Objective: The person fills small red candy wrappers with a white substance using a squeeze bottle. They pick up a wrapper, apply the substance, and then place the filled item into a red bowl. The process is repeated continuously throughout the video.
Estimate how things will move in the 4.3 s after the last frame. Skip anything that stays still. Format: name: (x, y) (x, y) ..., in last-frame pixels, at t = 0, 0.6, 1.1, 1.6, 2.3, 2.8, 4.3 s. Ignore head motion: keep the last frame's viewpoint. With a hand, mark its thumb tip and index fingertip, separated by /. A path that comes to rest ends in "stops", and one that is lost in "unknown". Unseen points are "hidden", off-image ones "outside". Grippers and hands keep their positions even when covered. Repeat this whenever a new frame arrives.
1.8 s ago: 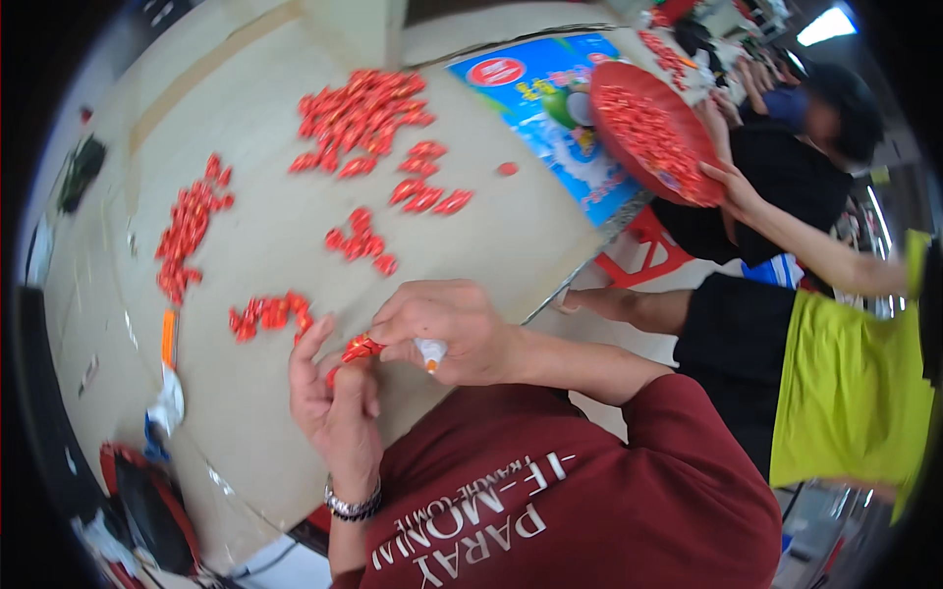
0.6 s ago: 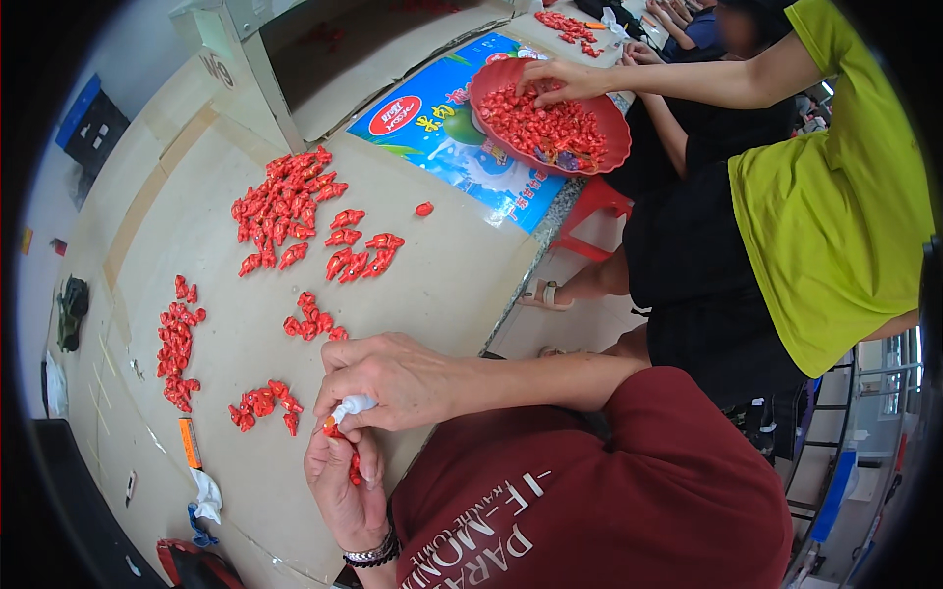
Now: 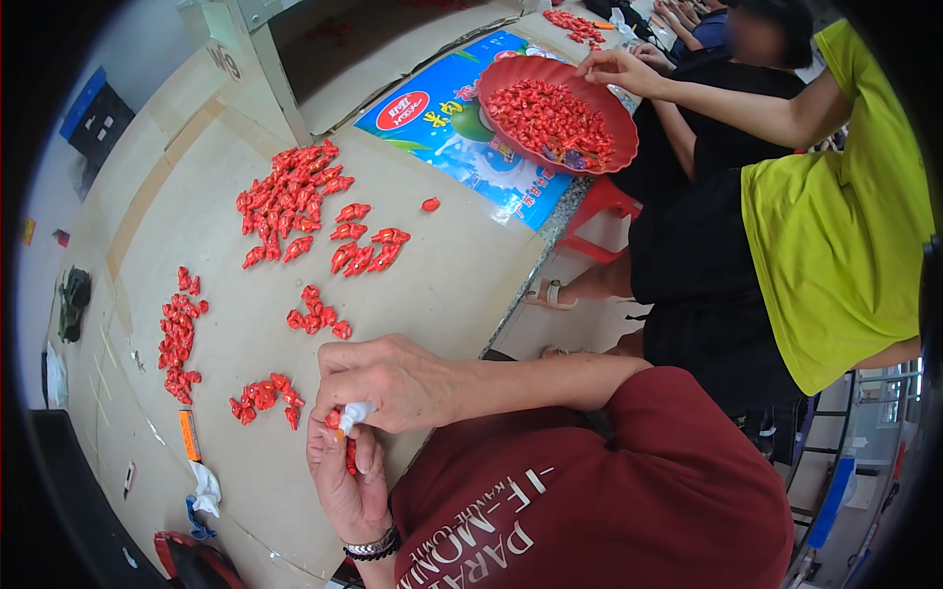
white squeeze bottle with orange tip: (355, 414) (373, 345) (368, 369) (365, 375) (367, 376) (369, 381) (388, 324)
left hand: (317, 425)/(333, 411) (310, 422)/(317, 405) (310, 422)/(315, 409) (311, 421)/(320, 409) (318, 421)/(313, 404) (316, 424)/(305, 407) (312, 426)/(315, 406)
right hand: (348, 418)/(331, 411) (385, 362)/(349, 332) (390, 362)/(362, 359) (384, 371)/(358, 372) (388, 372)/(361, 374) (387, 385)/(368, 377) (394, 333)/(375, 306)

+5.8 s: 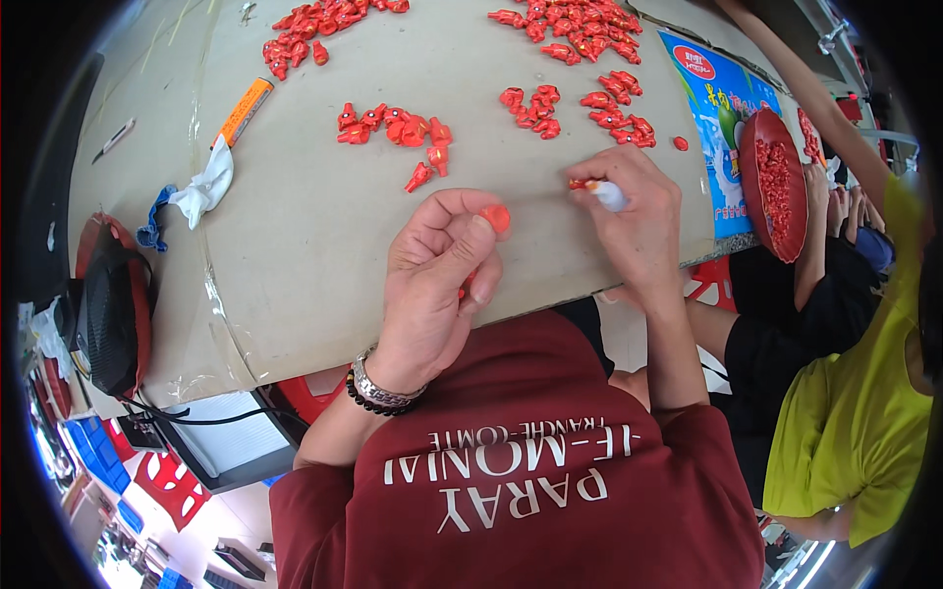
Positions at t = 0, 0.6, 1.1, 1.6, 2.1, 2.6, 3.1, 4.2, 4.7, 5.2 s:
white squeeze bottle with orange tip: (609, 194) (606, 240) (580, 256) (529, 263) (509, 249) (512, 246) (532, 261) (525, 276) (527, 279) (535, 277)
red plastic toy half, hollow end: (495, 219) (505, 226) (499, 236) (486, 237) (468, 231) (475, 229) (487, 233) (479, 241) (480, 242) (487, 239)
red plastic toy half, gold markings: (578, 186) (534, 227) (519, 241) (499, 245) (481, 238) (488, 238) (502, 242) (495, 249) (496, 250) (503, 245)
left hand: (478, 216)/(494, 207) (492, 232)/(496, 222) (488, 241)/(486, 239) (467, 241)/(458, 244) (445, 233)/(439, 235) (451, 232)/(447, 231) (466, 238)/(462, 239) (459, 247)/(452, 252) (460, 252)/(455, 247) (465, 252)/(461, 244)
right hand: (591, 188)/(582, 167) (527, 256)/(544, 212) (513, 262)/(523, 233) (494, 259)/(513, 251) (480, 256)/(501, 239) (483, 253)/(503, 237) (491, 259)/(506, 239) (488, 268)/(500, 244) (488, 264)/(504, 247) (494, 264)/(513, 249)

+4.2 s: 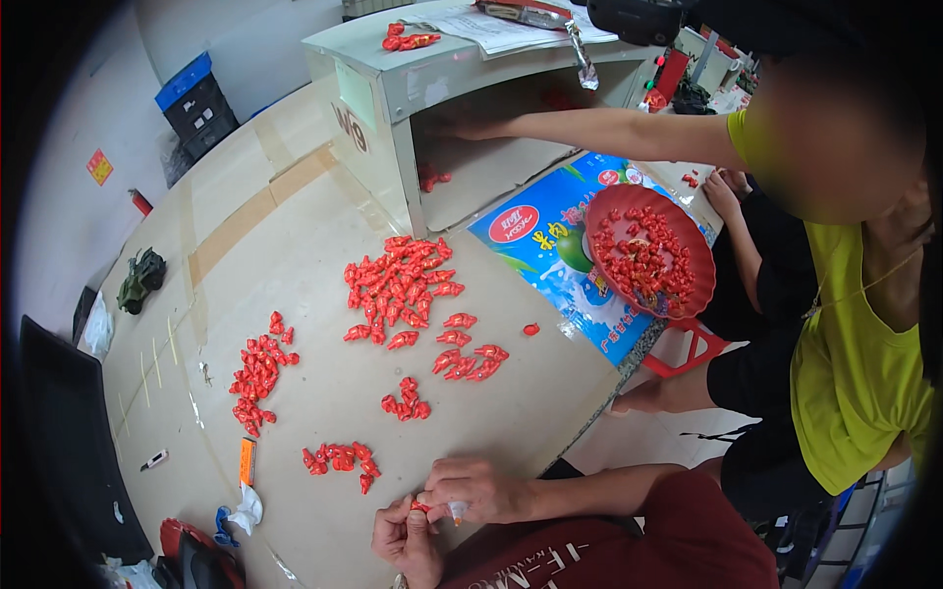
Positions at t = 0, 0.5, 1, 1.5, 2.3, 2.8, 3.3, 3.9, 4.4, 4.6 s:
white squeeze bottle with orange tip: (458, 509) (461, 511) (462, 509) (472, 493) (470, 482) (499, 376) (477, 316) (482, 435) (483, 441) (486, 448)
red plastic toy half, hollow end: (415, 505) (417, 506) (418, 504) (420, 496) (418, 492) (445, 392) (437, 369) stops
red plastic toy half, gold markings: (424, 508) (425, 508) (426, 506) (427, 498) (428, 491) (452, 385) (444, 368) stops
red plastic toy half, hollow end: hidden hidden hidden hidden hidden hidden (412, 513) (411, 479) stops
small red plastic toy half: hidden hidden hidden (411, 518) hidden hidden hidden (420, 501) stops
left hand: (413, 507)/(412, 510) (416, 509)/(413, 507) (418, 509)/(414, 504) (423, 499)/(420, 493) (425, 496)/(412, 479) (401, 500)/(404, 486) (417, 512)/(413, 488) (383, 479)/(424, 449) (392, 479)/(421, 447) (396, 487)/(416, 463)
right hand: (434, 514)/(428, 502) (434, 511)/(432, 502) (434, 512)/(437, 502) (437, 504)/(430, 491) (437, 500)/(433, 479) (465, 382)/(464, 367) (452, 337)/(447, 315) (476, 455)/(461, 417) (477, 458)/(473, 418) (484, 462)/(490, 431)

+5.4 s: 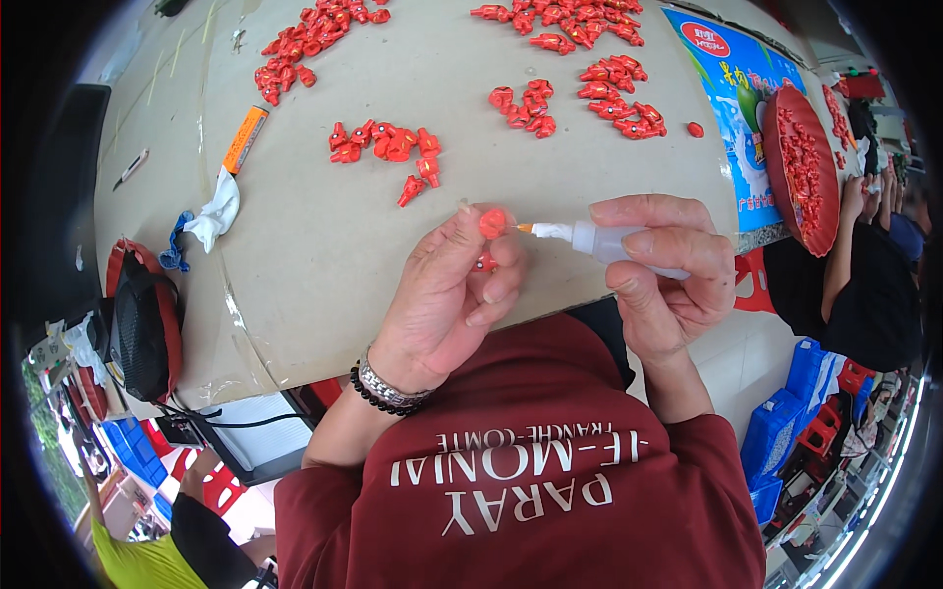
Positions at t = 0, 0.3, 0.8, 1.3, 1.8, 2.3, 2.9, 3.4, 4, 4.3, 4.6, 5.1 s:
white squeeze bottle with orange tip: (616, 243) (602, 245) (600, 243) (604, 239) (609, 241) (615, 243) (614, 244) (654, 189) (526, 122) (621, 114) (584, 137) (547, 161)
red plastic toy half, hollow end: (494, 222) (496, 226) (499, 229) (500, 228) (500, 224) (501, 220) (499, 219) (476, 225) (433, 291) (446, 281) (460, 266) (460, 252)
red plastic toy half, gold markings: (544, 125) (544, 125) (544, 125) (544, 125) (544, 125) (544, 125) (544, 125) (544, 125) (544, 125) (544, 125) (541, 132) (558, 147)
small red plastic toy half: (485, 262) (489, 265) (492, 268) (491, 266) hidden hidden hidden hidden (427, 318) (438, 307) (447, 297) (449, 285)
right hand: (601, 268)/(635, 240) (587, 272)/(621, 244) (587, 267)/(617, 245) (589, 260)/(617, 242) (597, 264)/(627, 245) (601, 267)/(638, 250) (601, 270)/(635, 255) (620, 214)/(667, 159) (493, 133)/(500, 120) (584, 119)/(585, 99) (565, 147)/(557, 123) (550, 164)/(543, 141)

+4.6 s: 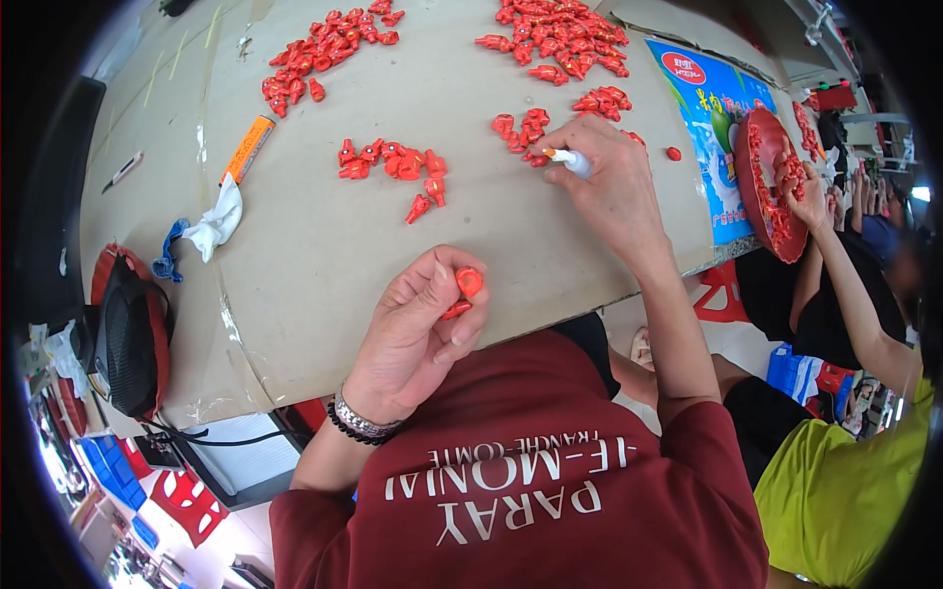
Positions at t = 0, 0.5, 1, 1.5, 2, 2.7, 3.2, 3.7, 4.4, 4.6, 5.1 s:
white squeeze bottle with orange tip: (575, 162) (541, 184) (637, 199) (621, 213) (607, 224) (562, 247) (558, 263) (553, 266) (595, 259) (597, 252) (606, 245)
red plastic toy half, hollow end: (469, 280) (471, 265) (516, 213) (522, 225) (530, 234) (511, 251) (514, 257) (515, 258) (535, 248) (537, 245) (538, 231)
red plastic toy half, gold markings: (538, 158) (556, 172) (577, 189) (552, 217) (543, 234) (518, 250) (519, 257) (521, 260) (544, 248) (546, 245) (555, 232)
small red plastic toy half: (457, 309) (457, 298) (497, 253) (484, 259) (471, 265) (463, 275) (465, 280) (468, 280) (486, 277) (488, 273) hidden
left hand: (437, 264)/(473, 275) (439, 252)/(468, 258) (488, 211)/(507, 214) (502, 226)/(509, 225) (515, 239)/(512, 239) (498, 256)/(489, 262) (500, 263)/(485, 266) (501, 267)/(482, 270) (524, 257)/(520, 254) (525, 254)/(521, 250) (516, 231)/(515, 240)
right hand: (557, 171)/(551, 149) (544, 187)/(540, 166) (579, 196)/(577, 175) (556, 219)/(556, 209) (544, 232)/(553, 234) (523, 254)/(536, 253) (521, 266)/(540, 260) (519, 267)/(534, 260) (537, 259)/(545, 251) (538, 253)/(549, 246) (547, 243)/(546, 218)

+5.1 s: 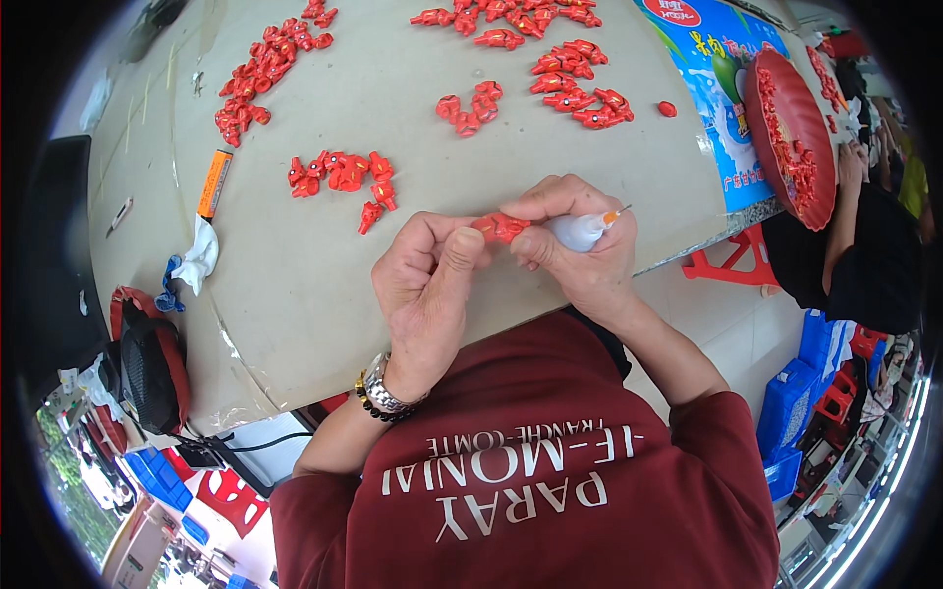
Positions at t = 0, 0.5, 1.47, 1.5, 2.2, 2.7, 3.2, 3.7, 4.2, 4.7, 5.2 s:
white squeeze bottle with orange tip: (582, 230) (581, 229) (545, 185) stops
red plastic toy half, hollow end: (488, 228) (491, 229) (454, 2) (454, 2) hidden hidden hidden hidden hidden hidden hidden
red plastic toy half, gold markings: (510, 227) (513, 231) (475, 8) (475, 8) hidden hidden hidden hidden hidden hidden hidden
left hand: (468, 229)/(475, 235) (471, 231)/(475, 227) (449, 22)/outside (432, 37)/(424, 10) (356, 275)/(345, 273) (356, 267)/(344, 263) (355, 267)/(340, 259) (357, 267)/(341, 259) (354, 276)/(335, 267) (362, 274)/(343, 264) (365, 266)/(348, 254)
right hand: (510, 235)/(508, 207) (520, 236)/(518, 204) (710, 89)/(696, 32) (708, 43)/outside outside outside (811, 44)/(812, 38) (806, 44)/(807, 35) (805, 46)/(805, 36) (809, 48)/(808, 39) (814, 52)/(813, 45)

